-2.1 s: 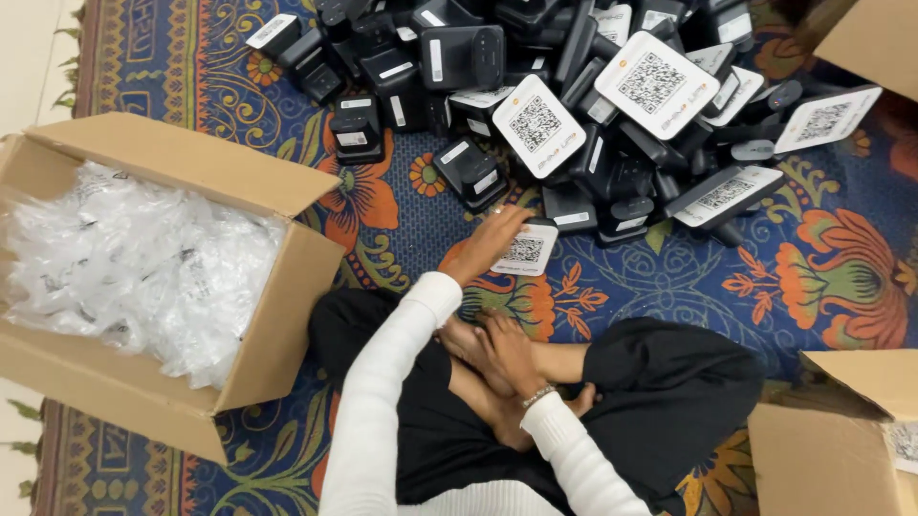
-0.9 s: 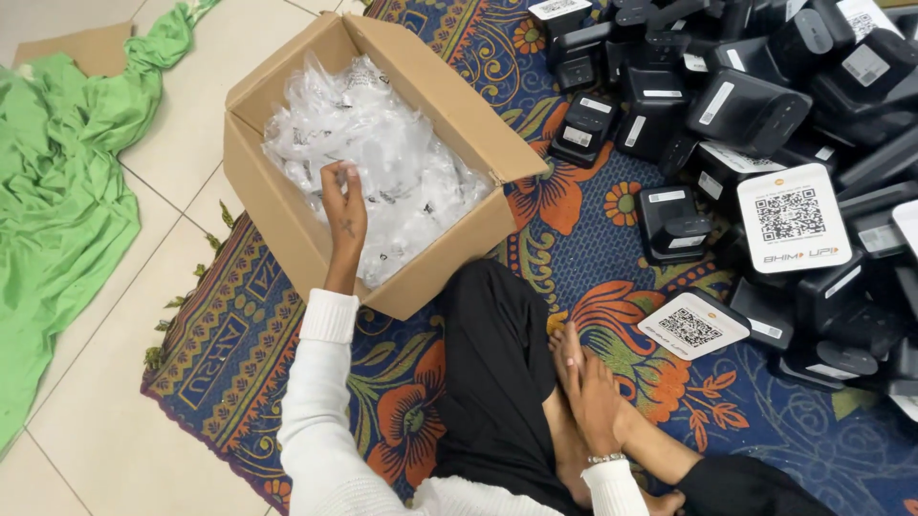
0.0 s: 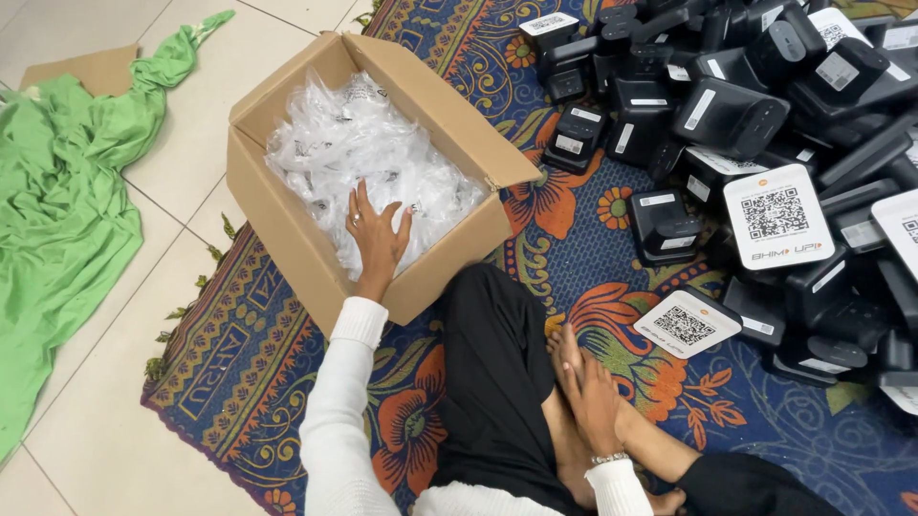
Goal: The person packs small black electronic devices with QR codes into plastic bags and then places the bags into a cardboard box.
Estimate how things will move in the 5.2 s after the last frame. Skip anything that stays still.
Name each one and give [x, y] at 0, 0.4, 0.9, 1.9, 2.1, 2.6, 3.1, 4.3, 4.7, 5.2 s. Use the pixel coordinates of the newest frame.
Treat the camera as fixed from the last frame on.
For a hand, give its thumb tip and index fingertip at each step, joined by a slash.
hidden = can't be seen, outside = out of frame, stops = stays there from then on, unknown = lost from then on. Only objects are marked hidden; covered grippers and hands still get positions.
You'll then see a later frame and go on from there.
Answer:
clear plastic bag: hidden hidden hidden [431, 226] [420, 218] [476, 198] [642, 322] [675, 374] [655, 364] [654, 359]
left hand: [410, 215]/[399, 205] [425, 210]/[421, 208] [402, 192]/[393, 169] [416, 218]/[413, 211] [413, 222]/[413, 214] [482, 214]/[485, 182] [646, 324]/[648, 265] [603, 316]/[599, 293] [752, 412]/[754, 402] [751, 421]/[746, 413]
right hand: [567, 367]/[581, 348] [566, 368]/[580, 351] [566, 367]/[580, 349] [563, 366]/[576, 347] [561, 369]/[575, 350] [571, 373]/[580, 350] [640, 379]/[670, 345] [750, 431]/[744, 427] [727, 437]/[734, 428] [710, 438]/[733, 425]

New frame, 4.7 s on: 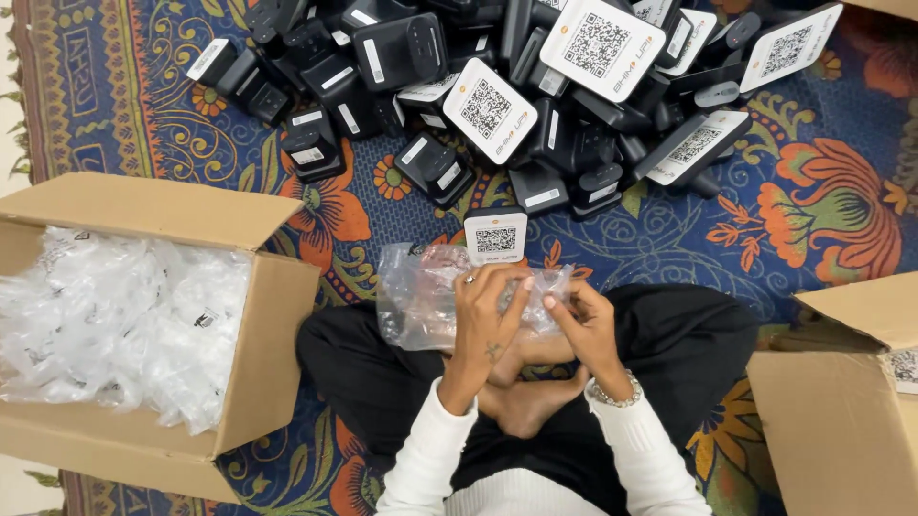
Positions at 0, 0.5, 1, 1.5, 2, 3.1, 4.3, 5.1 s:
clear plastic bag: [456, 297] [452, 294] [447, 302] [443, 323] [453, 298] [505, 305] [516, 319] [493, 314]
left hand: [528, 283]/[526, 274] [535, 289]/[530, 285] [533, 296]/[537, 285] [531, 299]/[533, 287] [494, 299]/[493, 283] [490, 320]/[484, 310] [534, 357]/[529, 355] [473, 313]/[481, 313]
right hand: [548, 302]/[548, 290] [535, 316]/[540, 293] [558, 288]/[551, 279] [550, 288]/[552, 272] [564, 286]/[566, 281] [603, 279]/[619, 277] [637, 276]/[657, 283] [602, 285]/[616, 283]

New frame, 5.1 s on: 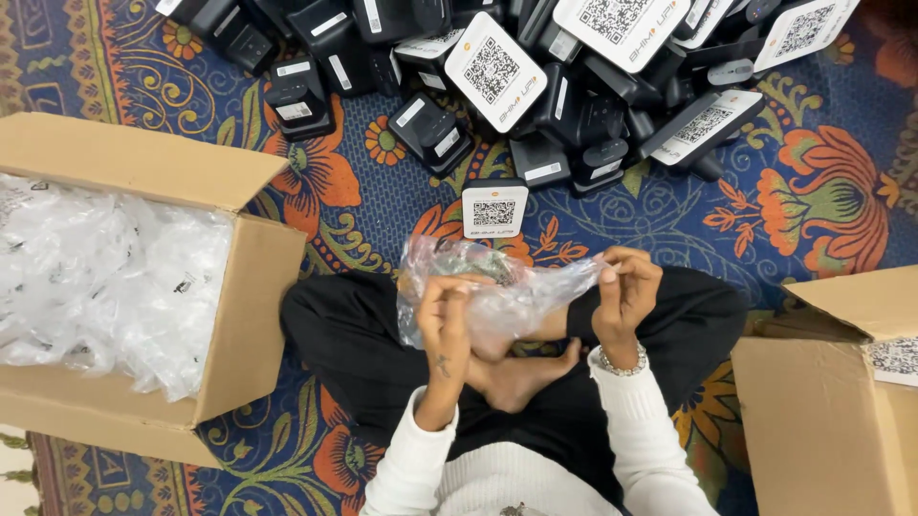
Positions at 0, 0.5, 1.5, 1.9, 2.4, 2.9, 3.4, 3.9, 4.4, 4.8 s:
clear plastic bag: [495, 294] [498, 286] [491, 311] [487, 295] [434, 258] [486, 244] [475, 243] [471, 243] [475, 239] [482, 234]
left hand: [475, 292]/[483, 293] [447, 276]/[450, 272] [524, 243]/[520, 234] [485, 205]/[490, 202] [391, 183]/[399, 157] [348, 186]/[357, 188] [389, 218]/[388, 218] [387, 228]/[387, 226] [378, 229]/[380, 206] [393, 247]/[364, 232]
right hand: [608, 268]/[622, 267] [618, 267]/[624, 262] [542, 243]/[551, 234] [523, 287]/[515, 228] [473, 354]/[481, 276] [607, 223]/[615, 217] [558, 218]/[566, 206] [554, 251]/[530, 245] [555, 281]/[554, 275] [558, 270]/[556, 269]

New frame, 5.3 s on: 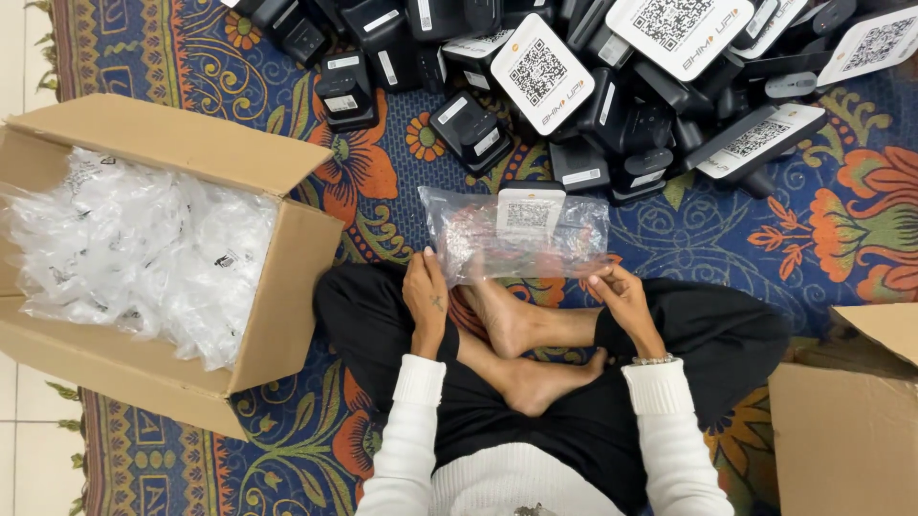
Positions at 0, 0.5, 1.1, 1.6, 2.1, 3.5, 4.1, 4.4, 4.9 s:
black device with white QR code face: [528, 214] [528, 214] [528, 214] [528, 214] [528, 214] [512, 222] [568, 218] [597, 244] [584, 213]
clear plastic bag: [515, 235] [512, 244] [489, 257] [401, 252] [375, 278] [376, 259] [395, 212] [426, 179] [468, 169]
left hand: [429, 251]/[433, 264] [428, 252]/[431, 265] [374, 242]/[371, 251] [507, 273]/[498, 244] [485, 244]/[479, 236] [479, 215]/[471, 210] [485, 209]/[473, 178] [496, 215]/[496, 157] [515, 236]/[526, 169]
right hand: [592, 278]/[587, 278] [590, 274]/[588, 276] [562, 313]/[565, 308] [513, 302]/[501, 277] [499, 293]/[494, 273] [514, 213]/[511, 175] [602, 212]/[592, 211] [577, 263]/[584, 271] [598, 211]/[575, 204]

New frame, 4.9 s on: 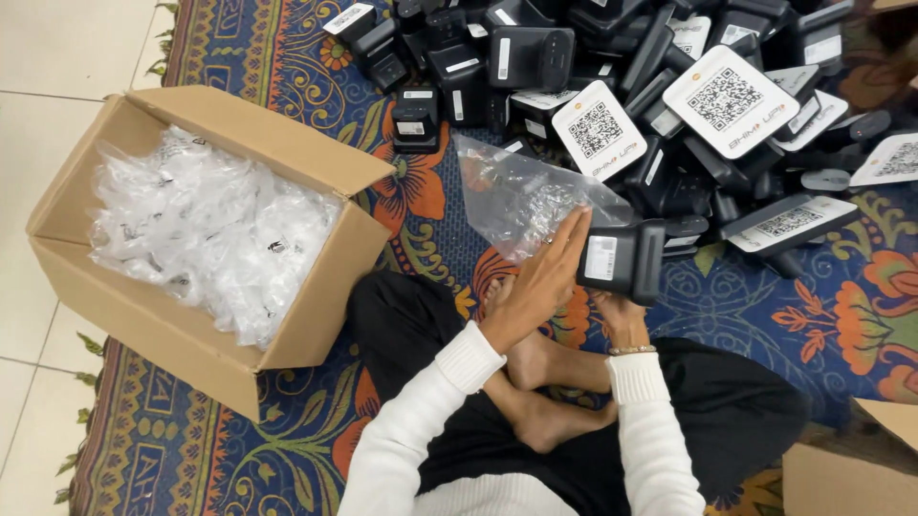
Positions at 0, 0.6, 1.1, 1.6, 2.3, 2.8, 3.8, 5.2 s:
black device with white QR code face: [621, 261] [585, 282] [571, 278] [570, 278] [618, 285] [627, 279] [622, 285] outside
clear plastic bag: [528, 201] [547, 249] [584, 284] [585, 289] [605, 306] [621, 301] [617, 290] [871, 415]
left hand: [560, 270]/[584, 209] [602, 302]/[627, 257] [635, 360]/[666, 325] [650, 375]/[668, 346] [641, 391]/[634, 387] [591, 342]/[606, 330] [591, 294]/[602, 241] [733, 444]/[803, 449]
right hand: [633, 262]/[612, 252] [604, 306]/[628, 292] [593, 327]/[631, 302] [588, 332]/[594, 307] [616, 347]/[631, 313] [633, 378]/[642, 321] [647, 303]/[648, 301] [889, 475]/outside

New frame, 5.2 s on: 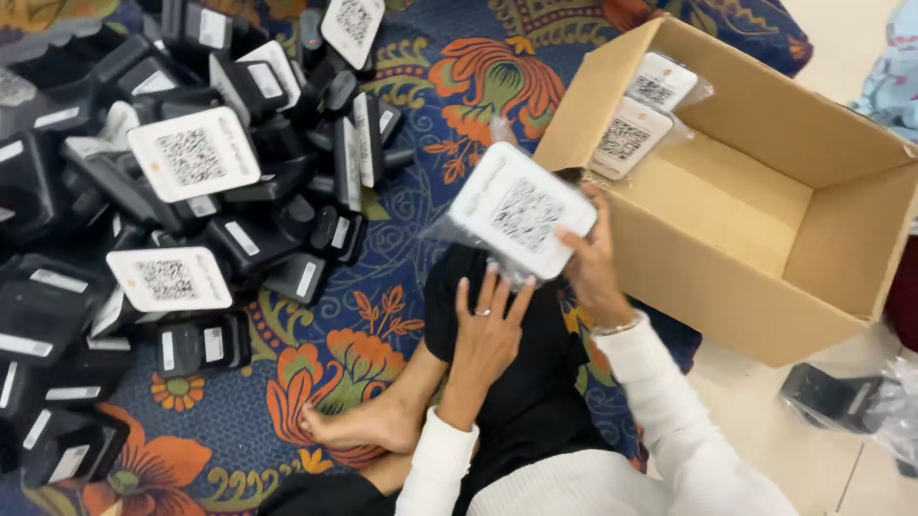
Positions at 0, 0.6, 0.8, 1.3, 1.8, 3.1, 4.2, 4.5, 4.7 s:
black device with white QR code face: [524, 214] [609, 166] [596, 164] [615, 161] hidden hidden hidden hidden hidden
clear plastic bag: [514, 214] [605, 170] [593, 169] [616, 160] hidden hidden hidden hidden hidden
left hand: [510, 322]/[524, 279] [587, 218]/[606, 181] [585, 220]/[604, 181] [525, 253]/[538, 205] [223, 510]/[176, 503] outside outside outside outside
right hand: [557, 234]/[582, 189] [605, 161]/[606, 138] [589, 163]/[583, 134] [596, 149]/[616, 100] [346, 253]/[334, 223] outside outside outside outside

